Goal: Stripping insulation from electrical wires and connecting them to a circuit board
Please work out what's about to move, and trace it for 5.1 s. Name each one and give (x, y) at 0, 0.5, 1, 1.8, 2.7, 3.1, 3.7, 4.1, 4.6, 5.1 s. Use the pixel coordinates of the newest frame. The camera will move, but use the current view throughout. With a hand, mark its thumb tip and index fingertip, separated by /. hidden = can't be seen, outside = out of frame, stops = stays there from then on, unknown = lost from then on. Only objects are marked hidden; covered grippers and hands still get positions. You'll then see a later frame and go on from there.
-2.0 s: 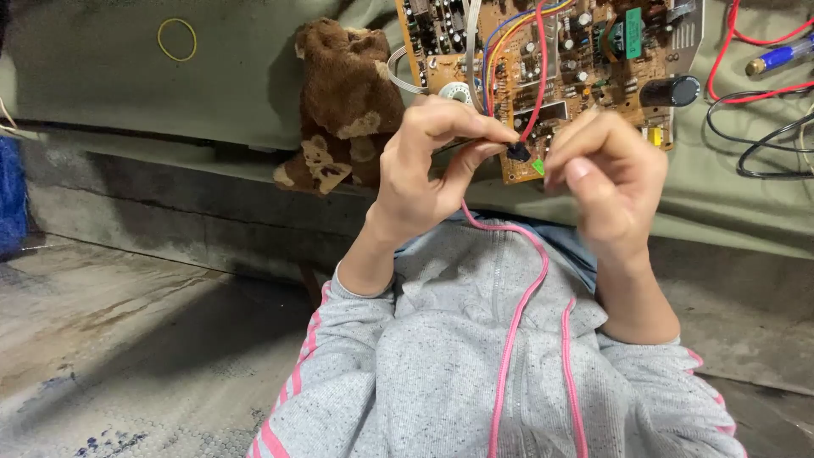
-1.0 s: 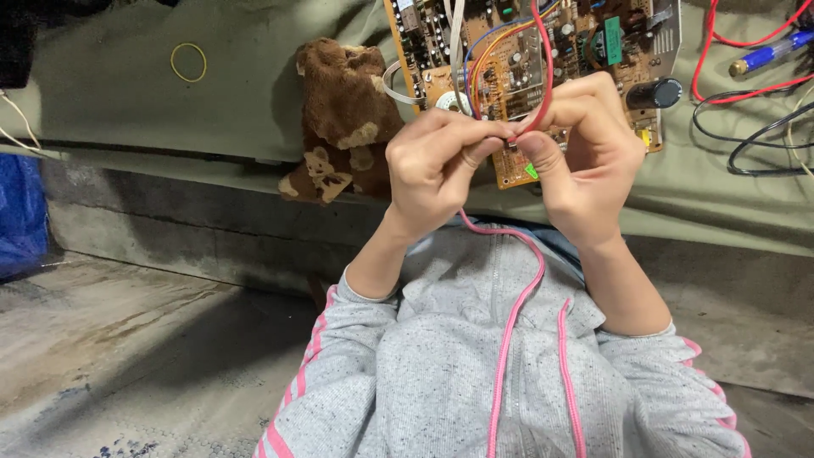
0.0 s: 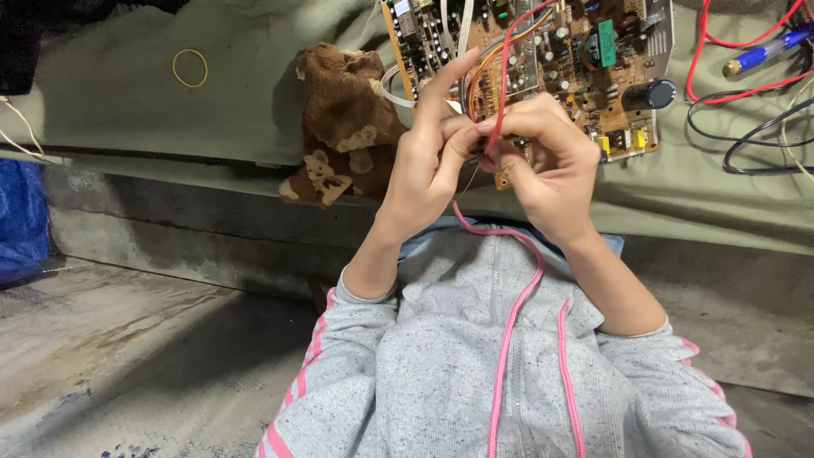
long red wire: (505, 66) (509, 70) (515, 72) (496, 67) (536, 67) (542, 67) (537, 61) (545, 55) (521, 62) (518, 63)
small circuit board with white socket and wires: (441, 97) (442, 97) (443, 101) (456, 97) (449, 98) (455, 94) (435, 108) (449, 96) (469, 98) (472, 99)
left hand: (475, 131)/(464, 57) (486, 155)/(488, 116) (498, 157)/(497, 145) (505, 143)/(493, 130) (482, 135)/(491, 126) (480, 142)/(482, 131) (481, 159)/(488, 168) (499, 158)/(490, 147) (474, 156)/(488, 148) (475, 159)/(495, 145)
right hand: (501, 156)/(488, 132) (512, 175)/(538, 139) (533, 171)/(545, 159) (499, 126)/(494, 108) (494, 135)/(501, 136) (504, 135)/(521, 145) (514, 127)/(528, 126) (529, 118)/(543, 117) (523, 151)/(530, 134) (511, 165)/(521, 158)

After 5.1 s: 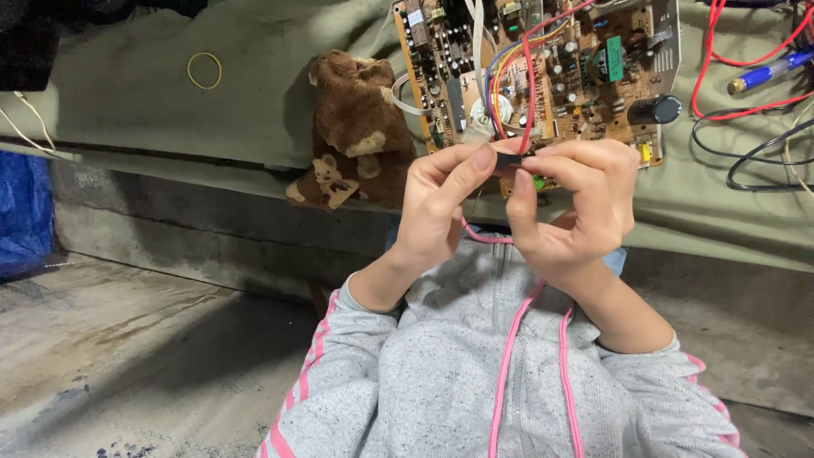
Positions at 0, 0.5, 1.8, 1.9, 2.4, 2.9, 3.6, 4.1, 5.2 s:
long red wire: (530, 71) (545, 73) (538, 79) (542, 80) (550, 85) (546, 86) (549, 88) (541, 86) (535, 85)
piece of black electrical tape: (510, 160) (522, 170) (521, 173) (523, 174) (529, 185) (525, 182) (524, 178) (523, 176) (518, 176)
left hand: (486, 163)/(505, 150) (503, 182)/(519, 162) (503, 181)/(520, 167) (509, 185)/(526, 168) (520, 193)/(535, 178) (515, 190)/(529, 178) (518, 195)/(531, 180) (506, 190)/(522, 174) (501, 184)/(514, 172)
right hand: (520, 169)/(531, 163) (535, 172)/(541, 169) (538, 179)/(549, 144) (538, 183)/(545, 156) (535, 184)/(550, 172) (533, 189)/(543, 171) (540, 181)/(549, 172) (544, 187)/(558, 177) (533, 187)/(540, 177)

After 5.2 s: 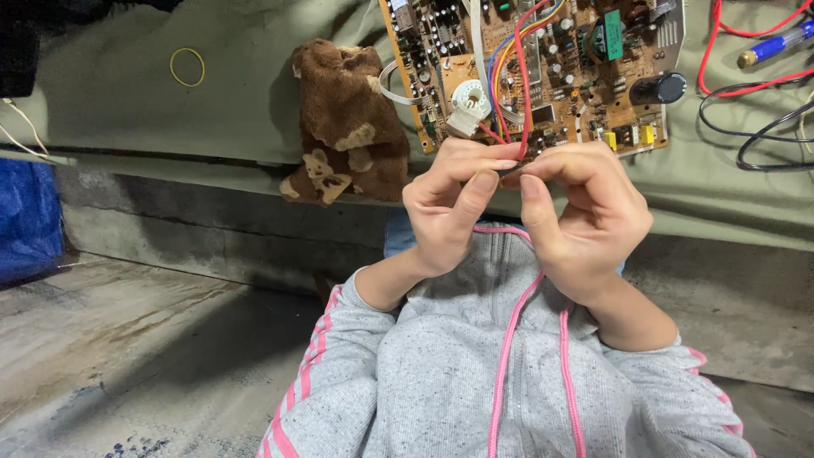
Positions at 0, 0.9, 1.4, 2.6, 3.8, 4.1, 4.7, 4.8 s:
long red wire: (525, 74) (533, 73) (524, 75) (525, 76) (495, 37) (530, 20) (518, 17) (497, 10)
piece of black electrical tape: (511, 170) (527, 167) (509, 155) (516, 142) (494, 142) (533, 136) (570, 137) (561, 148)
small circuit board with white socket and wires: (468, 94) (475, 92) (474, 94) (470, 87) (463, 88) (493, 88) (487, 84) (494, 79)
left hand: (494, 180)/(506, 167) (518, 182)/(522, 164) (489, 148)/(506, 146) (480, 132)/(506, 111) (462, 179)/(525, 116) (495, 176)/(550, 122) (502, 172)/(541, 117) (526, 167)/(531, 109)
right hand: (527, 182)/(535, 171) (533, 176)/(542, 164) (523, 158)/(534, 159) (527, 164)/(531, 151) (507, 155)/(499, 147) (550, 141)/(543, 146) (584, 135)/(584, 140) (575, 149)/(568, 155)

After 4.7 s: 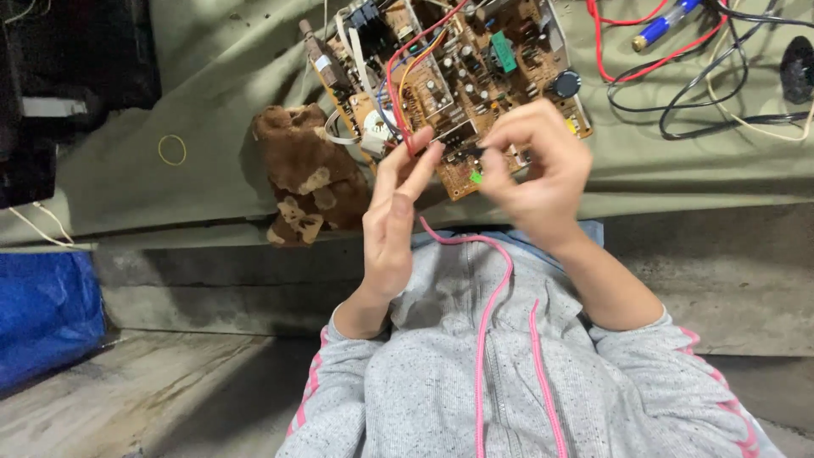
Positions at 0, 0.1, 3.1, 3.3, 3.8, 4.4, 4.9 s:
long red wire: (389, 70) (371, 69) (348, 111) (348, 111) (353, 107) (363, 112) (360, 108)
small circuit board with white socket and wires: (379, 127) (383, 122) (345, 153) (345, 153) (344, 131) (322, 150) (324, 152)
left hand: (409, 195)/(440, 141) (437, 185)/(422, 138) (467, 251)/(474, 241) (338, 189)/(324, 176) (373, 162)/(357, 156) (365, 167)/(358, 157) (366, 170)/(361, 161)
right hand: (482, 147)/(485, 151) (485, 159)/(484, 165) (660, 86)/(639, 49) (499, 143)/(496, 134) (388, 193)/(373, 174) (383, 199)/(383, 182) (404, 153)/(402, 153)

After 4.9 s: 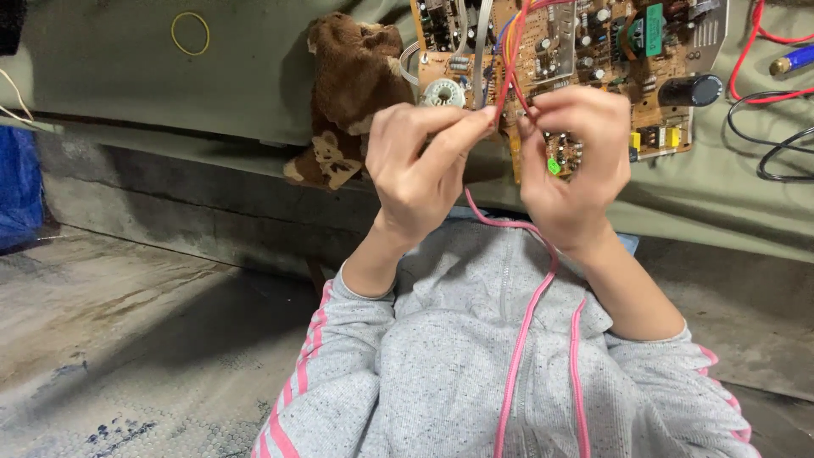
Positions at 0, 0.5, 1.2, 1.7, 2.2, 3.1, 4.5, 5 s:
long red wire: (515, 45) (538, 58) (541, 62) (548, 58) (547, 56) (537, 48) (606, 49) (710, 54)
small circuit board with white socket and wires: (448, 87) (452, 90) (463, 89) (463, 81) (464, 79) (462, 79) (458, 84) (471, 78)
left hand: (483, 125)/(491, 112) (496, 129)/(509, 119) (494, 129)/(514, 121) (507, 130)/(520, 116) (504, 126)/(522, 115) (500, 117)/(517, 110) (487, 119)/(506, 107) (506, 120)/(511, 116)
right hand: (526, 117)/(542, 117) (513, 137)/(526, 128) (538, 141)/(544, 127) (547, 136)/(532, 142) (540, 144)/(534, 130) (524, 119)/(534, 97) (533, 124)/(548, 111) (685, 117)/(695, 103)

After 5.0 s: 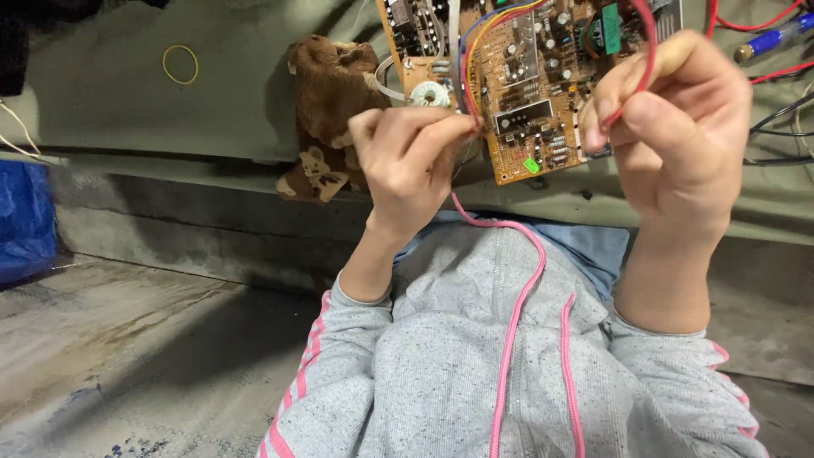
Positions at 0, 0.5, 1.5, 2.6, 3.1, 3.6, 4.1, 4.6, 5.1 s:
long red wire: (651, 45) (594, 10) (694, 12) outside outside outside (639, 9) (604, 16) (598, 16)
small circuit board with white socket and wires: (432, 87) (447, 94) stops
red-handled pliers: hidden hidden hidden hidden hidden outside (626, 194) (611, 200) (623, 193)
left hand: (472, 123)/(475, 119) (581, 124)/(622, 115) (639, 156)/(657, 164) (606, 111)/(622, 107) (597, 109)/(604, 103) (590, 99)/(594, 89) (600, 109)/(609, 96) (601, 129)/(612, 113) (594, 131)/(611, 119)
right hand: (636, 106)/(647, 92) (592, 160)/(594, 142) (648, 174)/(668, 176) unknown

